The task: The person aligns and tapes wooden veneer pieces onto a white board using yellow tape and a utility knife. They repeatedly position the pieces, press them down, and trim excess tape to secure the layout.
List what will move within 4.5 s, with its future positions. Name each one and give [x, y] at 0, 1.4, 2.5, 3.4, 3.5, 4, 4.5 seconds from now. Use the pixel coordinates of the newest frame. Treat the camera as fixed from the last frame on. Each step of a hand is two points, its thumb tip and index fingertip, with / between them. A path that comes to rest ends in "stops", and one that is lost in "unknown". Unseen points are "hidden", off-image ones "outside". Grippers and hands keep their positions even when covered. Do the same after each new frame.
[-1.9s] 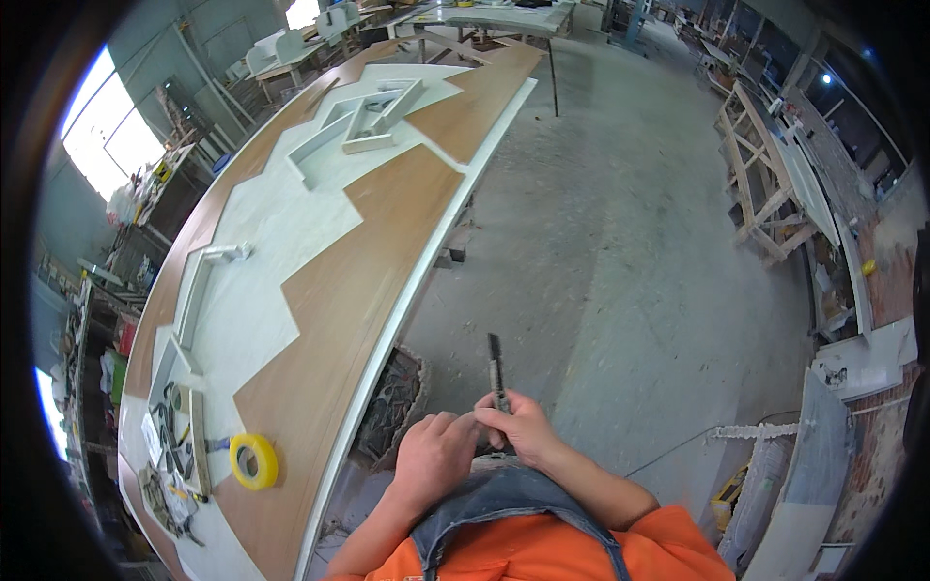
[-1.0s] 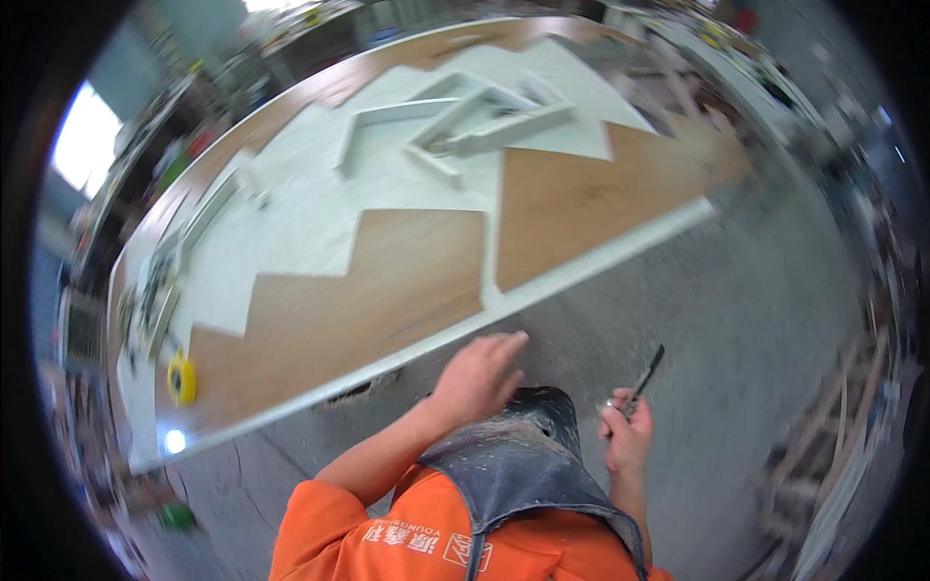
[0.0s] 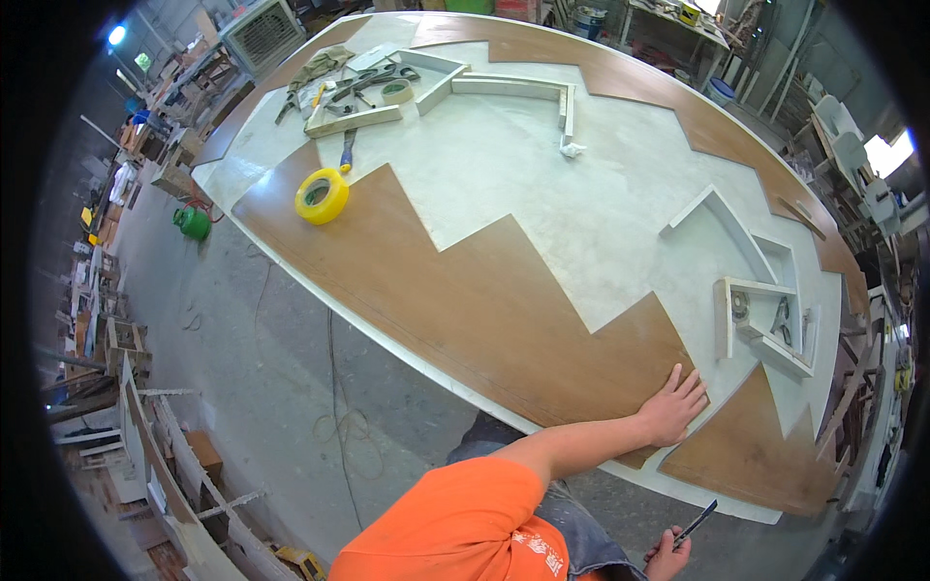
utility knife: [692, 527] [637, 449] [691, 482] [669, 375] [668, 365] [678, 349] [635, 344]
yellow tape roll: [321, 196] [321, 196] [321, 196] [299, 186] [295, 184] [281, 209] [281, 209]
zigzag wood panel with folded edge: [421, 298] [391, 282] [417, 305] [422, 298] [419, 296] [409, 282] [390, 304]
left hand: [684, 430]/[702, 395] [530, 403]/[535, 363] [258, 230]/[260, 232] [298, 178]/[304, 168] [309, 170]/[314, 158] [374, 189]/[377, 184] [346, 205]/[350, 201]
right hand: [666, 531]/[671, 528] [619, 473]/[621, 467] [635, 473]/[643, 479] [603, 355]/[633, 356] [604, 348]/[635, 350] [608, 337]/[650, 349] [575, 347]/[629, 359]

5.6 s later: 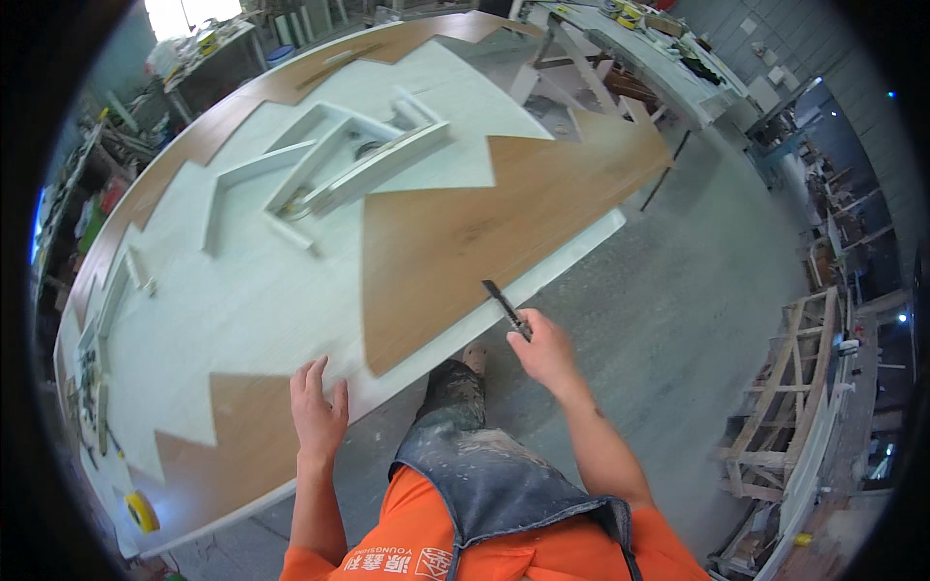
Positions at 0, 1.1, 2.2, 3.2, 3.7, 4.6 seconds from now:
utility knife: [509, 312] [492, 263] stops
zigzag wood panel with knots: [516, 211] [528, 221] [494, 246] [499, 252] stops
left hand: [337, 383]/[320, 358] [390, 307]/[359, 310] [347, 420]/[323, 425] [340, 446]/[319, 440] [347, 439]/[325, 434] [339, 449]/[317, 445]
right hand: [511, 333]/[518, 316] [640, 176]/[631, 179] [636, 185]/[627, 192] [635, 193]/[630, 196] stops

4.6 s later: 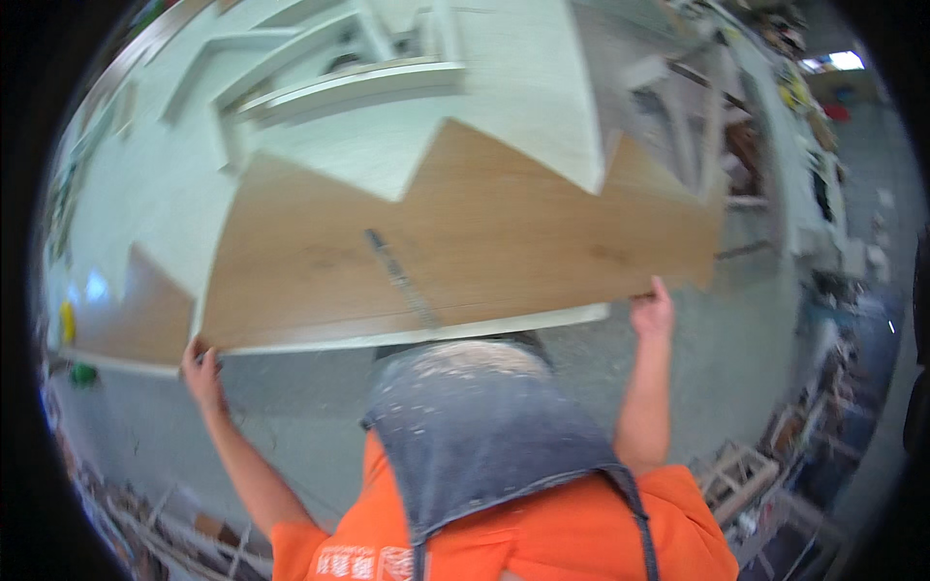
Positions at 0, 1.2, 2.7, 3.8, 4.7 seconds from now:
left hand: [211, 351]/[199, 336] [242, 284]/[208, 276] [258, 293]/[229, 268] [330, 391]/[299, 370] [169, 439]/[168, 434]
right hand: [654, 276]/[649, 269] [489, 254]/[505, 214] [428, 278]/[441, 225] [536, 365]/[530, 369] [155, 416]/[161, 407]

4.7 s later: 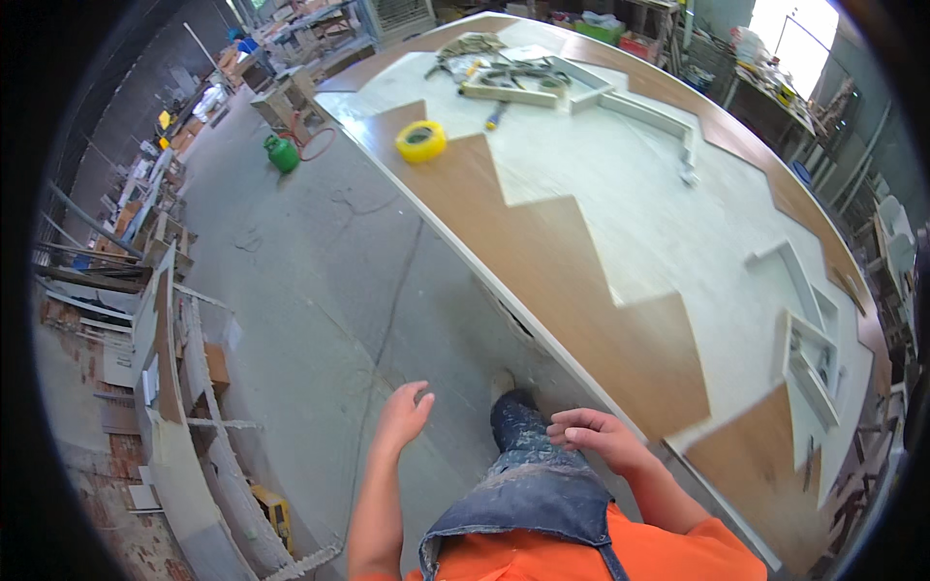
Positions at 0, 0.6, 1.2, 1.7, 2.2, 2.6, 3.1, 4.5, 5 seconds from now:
yellow tape roll: [421, 141] [421, 144] [563, 297] [667, 539] [775, 476] [783, 463] stops
left hand: [430, 398]/[422, 385] [430, 173]/[428, 162] [515, 305]/[537, 297] [621, 513]/[647, 528] [745, 486]/[761, 482] [746, 470]/[764, 454] [645, 444]/[647, 421] [652, 446]/[656, 425] [649, 445]/[655, 423]
right hand: [569, 430]/[555, 418] [501, 294]/[509, 288] [510, 383]/[535, 375] [634, 547]/[650, 536] outside outside [776, 560]/[772, 554] stops

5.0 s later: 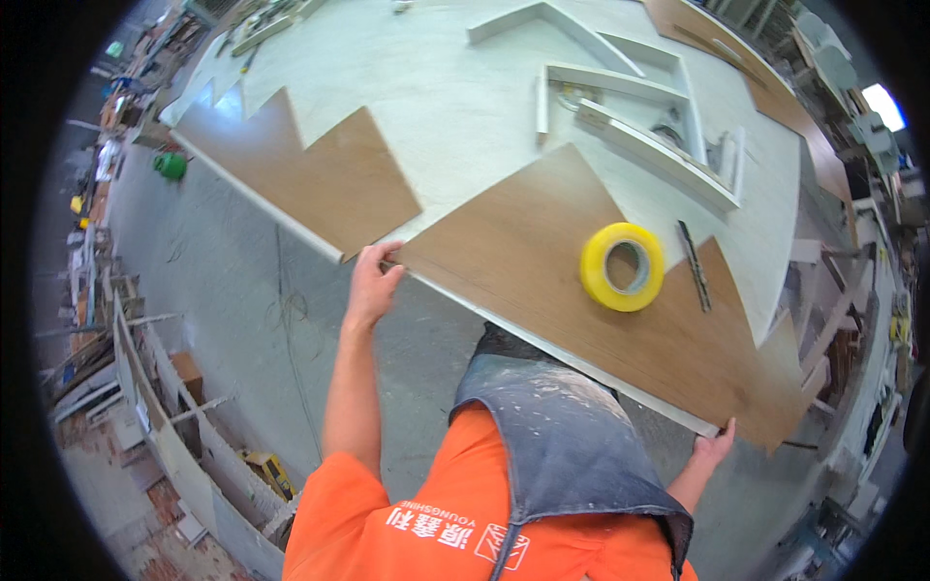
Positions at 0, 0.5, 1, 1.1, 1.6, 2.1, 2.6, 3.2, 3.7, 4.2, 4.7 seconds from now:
yellow tape roll: [622, 266] [622, 266] [620, 263] [619, 265] [616, 263] [616, 263] [616, 263] [616, 263] [616, 263] [616, 263] [641, 308]
zigzag wood panel with knots: [654, 322] [655, 323] [665, 323] [659, 320] [662, 326] [643, 317] [656, 310] [651, 307] [635, 300] [656, 318] [656, 318]
left hand: [395, 270]/[395, 246] [381, 271]/[386, 246] [383, 273]/[383, 247] [388, 273]/[387, 246] [389, 269]/[391, 246] [361, 250]/[362, 228] [362, 244]/[364, 222] [359, 242]/[358, 220] [369, 245]/[372, 233] [558, 304]/[575, 271] [608, 355]/[621, 332]
right hand: [732, 416]/[724, 406] [746, 416]/[749, 416] [641, 280]/[659, 282] [643, 281]/[661, 281] [727, 390]/[725, 390] [722, 420]/[719, 418] [724, 402]/[723, 399] [724, 403]/[722, 399] [724, 406]/[722, 401] [724, 389]/[726, 382] [629, 363]/[642, 324]

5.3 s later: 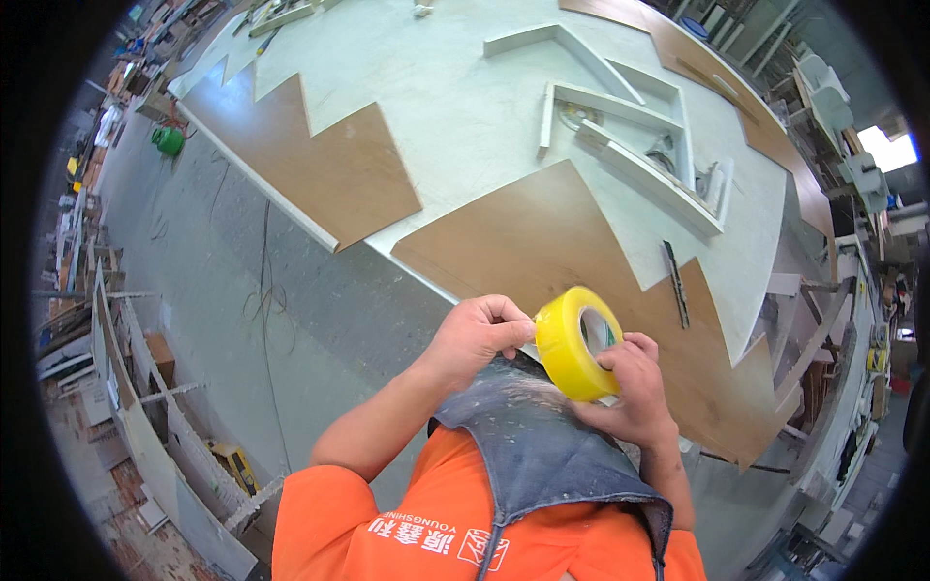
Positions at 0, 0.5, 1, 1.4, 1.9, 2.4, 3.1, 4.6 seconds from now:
yellow tape roll: [580, 343] [668, 413] [662, 406] [659, 404] [648, 397] [634, 383] [642, 391] [646, 399]
left hand: [529, 326]/[525, 327] [385, 239]/[381, 246] [387, 240]/[381, 249] [387, 242]/[383, 249] [382, 239]/[379, 246] [377, 237]/[375, 243] [389, 250]/[366, 237] [595, 308]/[585, 273]
right hand: [578, 399]/[595, 366] [677, 430]/[677, 414] [664, 424]/[673, 405] [658, 423]/[670, 404] [640, 409]/[657, 394] [621, 388]/[641, 386] [609, 373]/[624, 370] [657, 401]/[650, 393]

